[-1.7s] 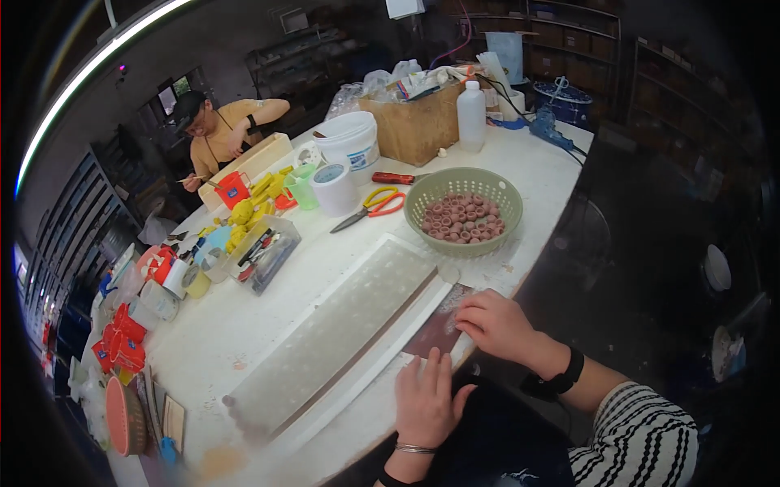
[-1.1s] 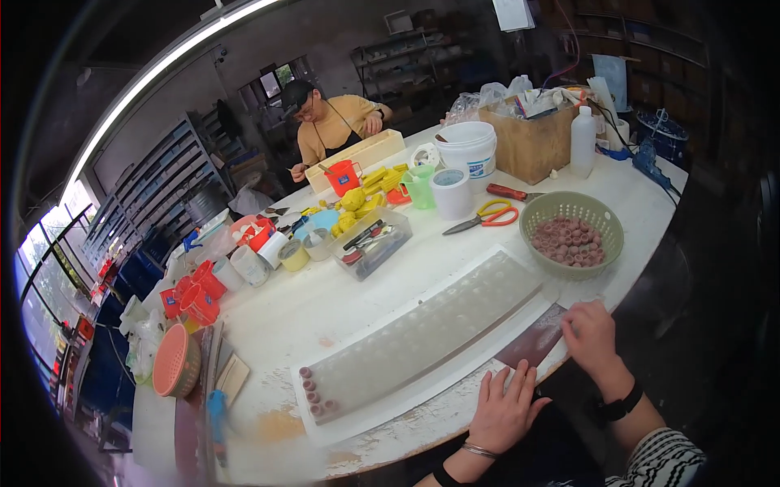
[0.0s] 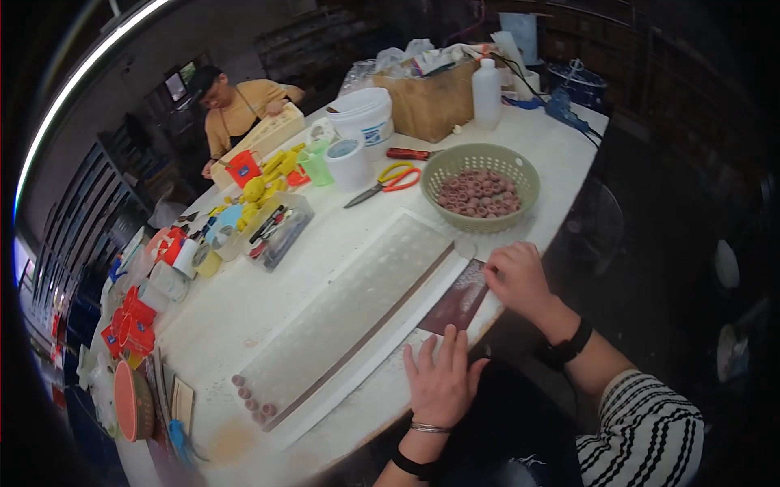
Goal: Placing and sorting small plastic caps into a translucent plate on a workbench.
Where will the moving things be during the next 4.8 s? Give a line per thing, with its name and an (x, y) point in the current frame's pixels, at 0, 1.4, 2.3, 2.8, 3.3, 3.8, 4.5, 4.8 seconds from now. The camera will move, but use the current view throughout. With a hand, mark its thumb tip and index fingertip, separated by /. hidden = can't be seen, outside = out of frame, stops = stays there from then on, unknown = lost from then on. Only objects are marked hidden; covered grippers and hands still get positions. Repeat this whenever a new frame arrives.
small mauve plastic cap: hidden hidden hidden hidden hidden (491, 303) (436, 358) (448, 383)
left hand: (481, 360)/(461, 334) (487, 353)/(464, 326) (481, 361)/(461, 335) (479, 362)/(460, 334) (478, 362)/(461, 333) (473, 356)/(452, 326) (414, 358)/(423, 349) (449, 382)/(449, 392)
right hand: (489, 271)/(494, 271) (483, 294)/(487, 291) (482, 292)/(487, 292) (489, 282)/(493, 281) (512, 256)/(516, 257) (500, 300)/(487, 299) (445, 345)/(436, 351) (452, 383)/(447, 383)

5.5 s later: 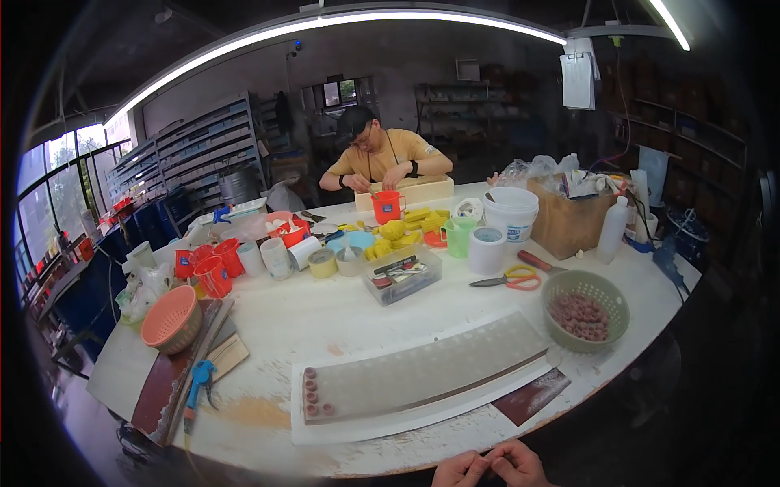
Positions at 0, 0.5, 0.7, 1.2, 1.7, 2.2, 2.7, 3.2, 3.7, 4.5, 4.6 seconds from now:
small mauve plastic cap: hidden hidden hidden hidden (481, 460) (482, 435) (394, 433) (353, 422) (342, 423) (324, 403) (322, 394)
left hand: (481, 459)/(480, 471) (481, 457)/(483, 468) (476, 458)/(478, 467) (477, 457)/(477, 466) (471, 462)/(472, 467) (457, 452)/(449, 445) (394, 436)/(392, 432) (361, 425)/(369, 426) (355, 431)/(358, 432) (361, 452)/(346, 445) (366, 461)/(352, 454)
right hand: (492, 459)/(487, 459) (493, 454)/(489, 458) (491, 458)/(488, 460) (488, 458)/(488, 458) (484, 463)/(482, 462) (485, 442)/(482, 439) (413, 450)/(413, 431) (379, 440)/(374, 423) (373, 438)/(369, 423) (360, 420)/(359, 414) (357, 408)/(354, 402)

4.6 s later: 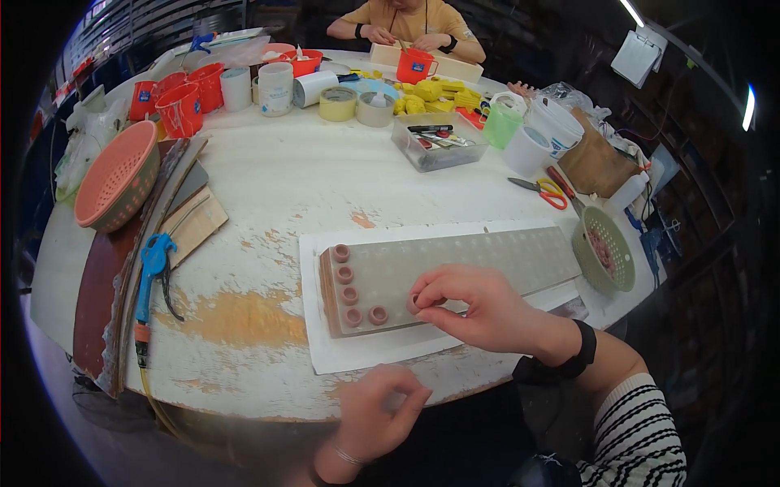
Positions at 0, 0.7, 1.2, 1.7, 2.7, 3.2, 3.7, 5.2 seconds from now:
small mauve plastic cap: (416, 304) (372, 292) (371, 293) (369, 294) (372, 292) stops
small mauve plastic cap: hidden hidden hidden hidden hidden (593, 231) (564, 320) hidden
left hand: (421, 389)/(405, 381) (441, 406)/(428, 396) (440, 408)/(427, 396) (436, 408)/(424, 400) (411, 393)/(389, 390) (538, 387)/(534, 369) (543, 386)/(552, 349) (539, 398)/(552, 358)
right hand: (425, 315)/(422, 307) (392, 307)/(386, 297) (394, 309)/(384, 300) (396, 310)/(381, 302) (586, 240)/(585, 234) (588, 238)/(588, 230) (559, 331)/(564, 327) (567, 324)/(571, 320)

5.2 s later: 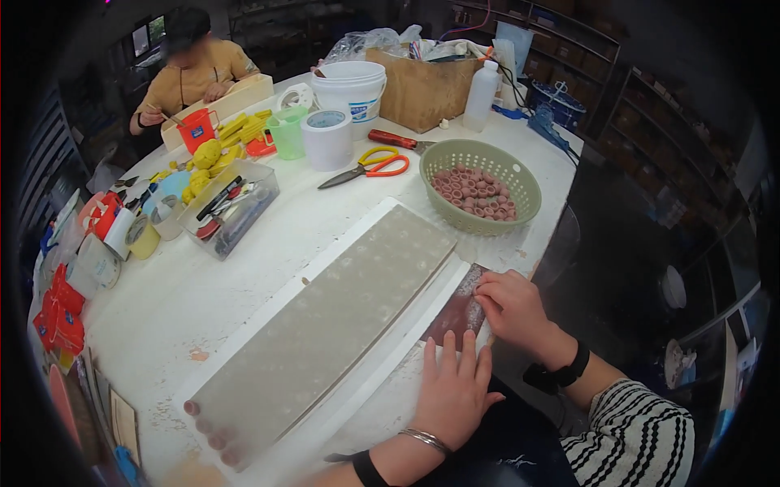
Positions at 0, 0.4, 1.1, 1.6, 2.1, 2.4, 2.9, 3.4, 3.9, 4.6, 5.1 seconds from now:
left hand: (497, 394)/(484, 348) (496, 387)/(485, 341) (492, 388)/(486, 341) (488, 393)/(483, 348) (475, 396)/(476, 346) (476, 394)/(475, 343) (482, 397)/(477, 348) (494, 390)/(488, 342) stops
right hand: (481, 299)/(482, 294) (483, 295)/(483, 291) (480, 294)/(484, 291) (477, 299)/(479, 295) (477, 295)/(482, 292) (471, 306)/(473, 301) (491, 276)/(494, 273) (488, 302)/(492, 297) (485, 295)/(489, 292) (495, 280)/(499, 281) (482, 298)/(487, 298)

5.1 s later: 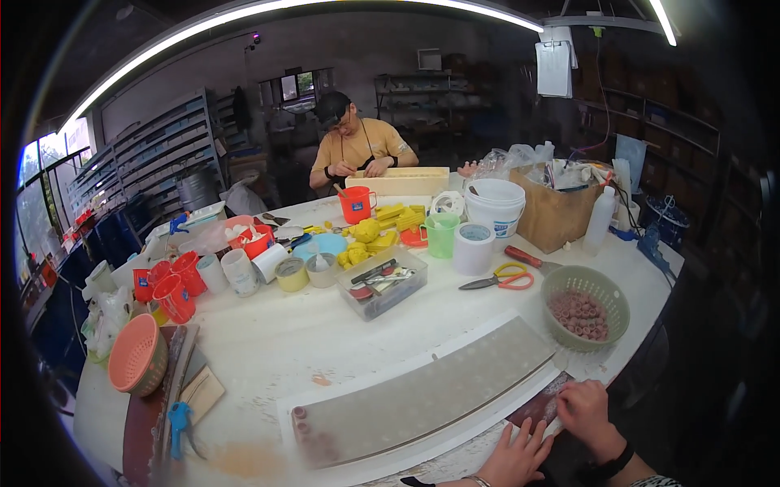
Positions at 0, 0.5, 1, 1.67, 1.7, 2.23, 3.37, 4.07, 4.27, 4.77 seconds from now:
small mauve plastic cap: hidden hidden (582, 371) (557, 397) (556, 398) (532, 419) (530, 416) (543, 408) (465, 386) (324, 422)
left hand: (539, 478)/(550, 436) (542, 478)/(551, 438) (545, 441)/(545, 440) (539, 411)/(540, 433) (538, 413)/(541, 434) (521, 410)/(528, 434) (515, 406)/(533, 425) (538, 405)/(545, 433) (575, 468)/(564, 469) outside
right hand: (560, 400)/(564, 400) (593, 374)/(596, 373) (580, 367)/(572, 368) (546, 426)/(544, 425) (545, 427)/(544, 426) (539, 420)/(532, 420) (530, 432)/(535, 420) (554, 408)/(555, 400) (481, 387)/(478, 384) (344, 426)/(339, 421)

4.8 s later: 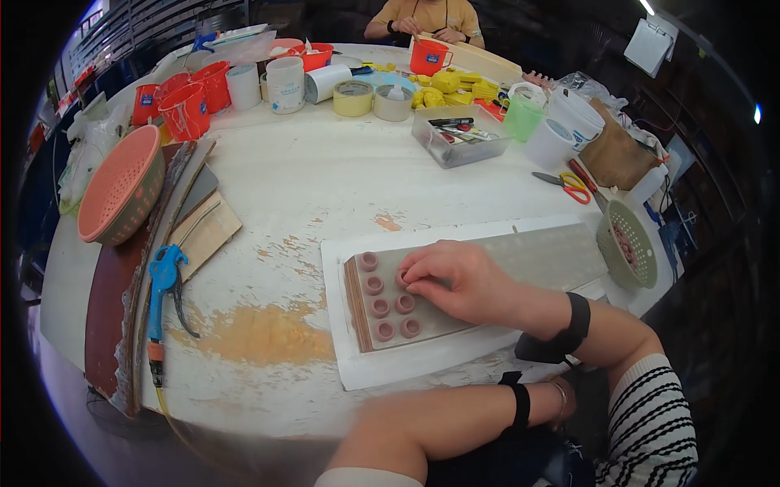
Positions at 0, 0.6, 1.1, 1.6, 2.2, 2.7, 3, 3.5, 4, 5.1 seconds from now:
left hand: (551, 434)/(551, 421) (552, 434)/(553, 422) (535, 440)/(539, 427) (539, 439)/(543, 427) (534, 427)/(537, 410) (538, 430)/(541, 417) (573, 408)/(574, 401) (576, 371)/(586, 354) (563, 374)/(576, 345) (561, 369)/(578, 340)
right hand: (414, 289)/(409, 281) (406, 293)/(402, 285) (400, 299)/(395, 292) (462, 262)/(441, 254) (626, 244)/(626, 238) (604, 264)/(604, 261) (622, 243)/(621, 242) (599, 256)/(600, 252) (607, 257)/(611, 253) (589, 317)/(591, 312)

